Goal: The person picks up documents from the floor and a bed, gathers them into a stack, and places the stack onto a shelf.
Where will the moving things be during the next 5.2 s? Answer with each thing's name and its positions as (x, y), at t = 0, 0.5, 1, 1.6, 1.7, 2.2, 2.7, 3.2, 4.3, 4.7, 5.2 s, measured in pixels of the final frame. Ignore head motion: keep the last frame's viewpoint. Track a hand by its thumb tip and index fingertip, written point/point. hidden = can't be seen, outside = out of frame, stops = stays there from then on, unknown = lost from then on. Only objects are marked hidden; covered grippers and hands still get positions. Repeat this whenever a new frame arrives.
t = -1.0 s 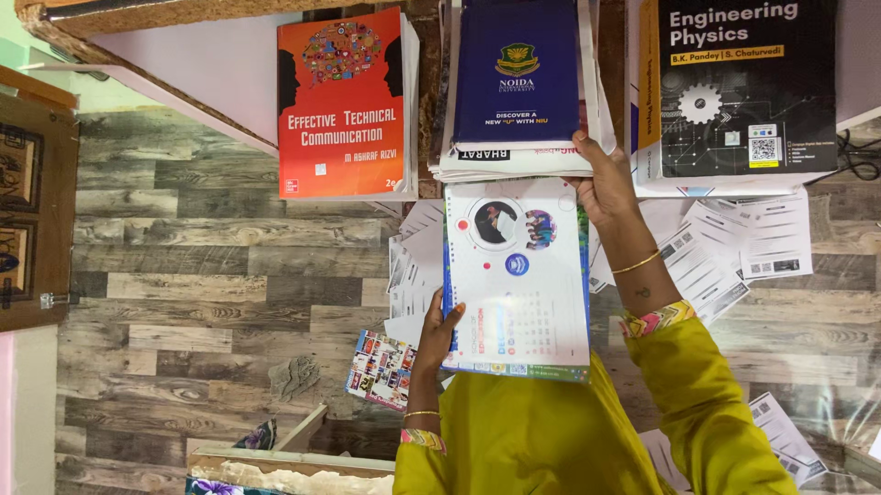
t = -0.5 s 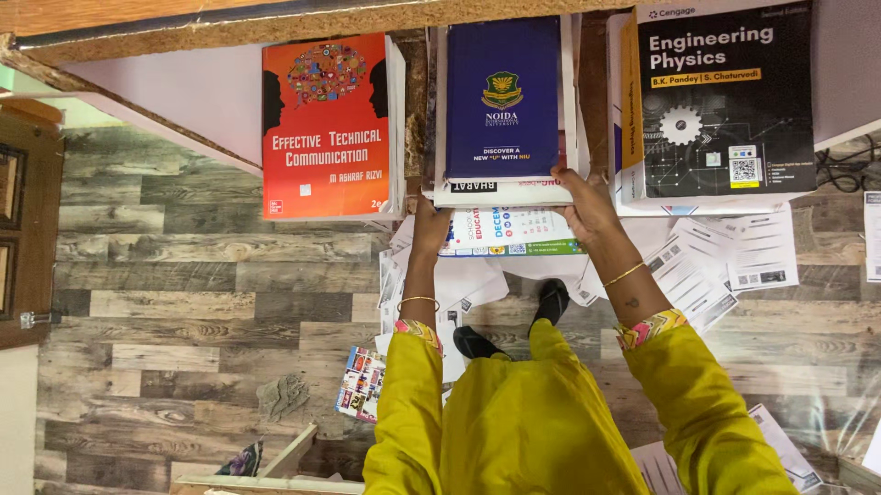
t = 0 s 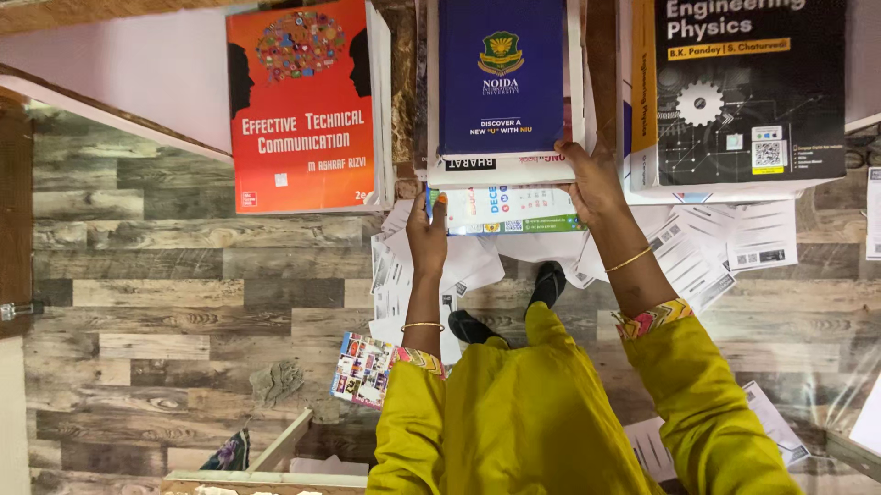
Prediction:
white printed calendar: (504, 209) (509, 210) (509, 197) (505, 191) (499, 203) (503, 204) (510, 206) (510, 206) hidden hidden hidden
stack of papers with blue Noida University diary: (502, 80) (503, 136) (497, 125) (496, 121) (494, 126) (499, 126) (505, 118) stops
blue NIIMS hospital diary: hidden hidden hidden hidden hidden hidden outside outside outside (595, 167) (506, 150)
left hand: (443, 198)/(441, 189) (436, 188)/(423, 169) (439, 188)/(413, 166) (439, 180)/(427, 165) (434, 189)/(420, 173) (442, 184)/(413, 163) (460, 215)/(415, 182) (454, 240)/(422, 201) outside (589, 284)/(532, 220) (477, 186)/(438, 162)
right hand: (562, 147)/(575, 128) (565, 154)/(577, 129) (562, 143)/(571, 115) (560, 148)/(575, 115) (556, 162)/(571, 131) (557, 181)/(585, 148) (559, 243)/(594, 172) outside outside (757, 252)/(716, 166) (554, 167)/(577, 119)

